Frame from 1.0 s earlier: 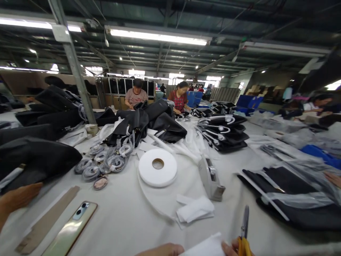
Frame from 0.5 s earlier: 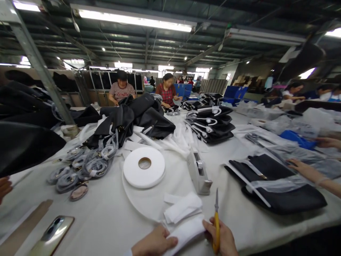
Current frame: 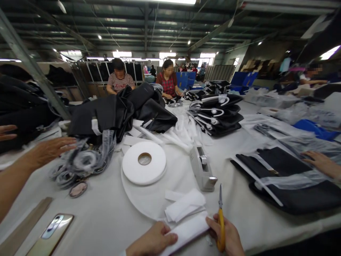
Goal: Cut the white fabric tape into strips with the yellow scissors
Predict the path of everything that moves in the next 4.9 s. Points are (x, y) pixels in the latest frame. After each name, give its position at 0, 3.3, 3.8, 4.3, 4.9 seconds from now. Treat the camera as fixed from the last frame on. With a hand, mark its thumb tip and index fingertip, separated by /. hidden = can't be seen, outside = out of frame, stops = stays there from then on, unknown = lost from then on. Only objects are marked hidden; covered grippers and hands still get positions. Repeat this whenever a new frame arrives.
yellow-handled scissors: (221, 219) hidden hidden (227, 236) (220, 232)
folded length of white fabric tape: (188, 231) hidden hidden (184, 245) (181, 236)
left hand: (179, 236)/(171, 238) (129, 210)/(132, 203) unknown

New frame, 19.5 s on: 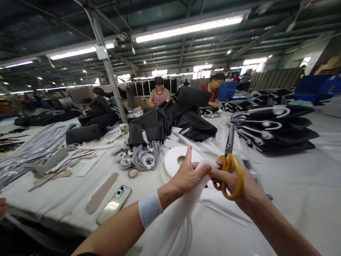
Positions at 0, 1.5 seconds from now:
yellow-handled scissors: (230, 165) (269, 238)
folded length of white fabric tape: (180, 212) (217, 220)
left hand: (212, 164)/(196, 148) (206, 219)/(203, 216)
right hand: (207, 166)/(217, 164) (247, 228)/(260, 233)

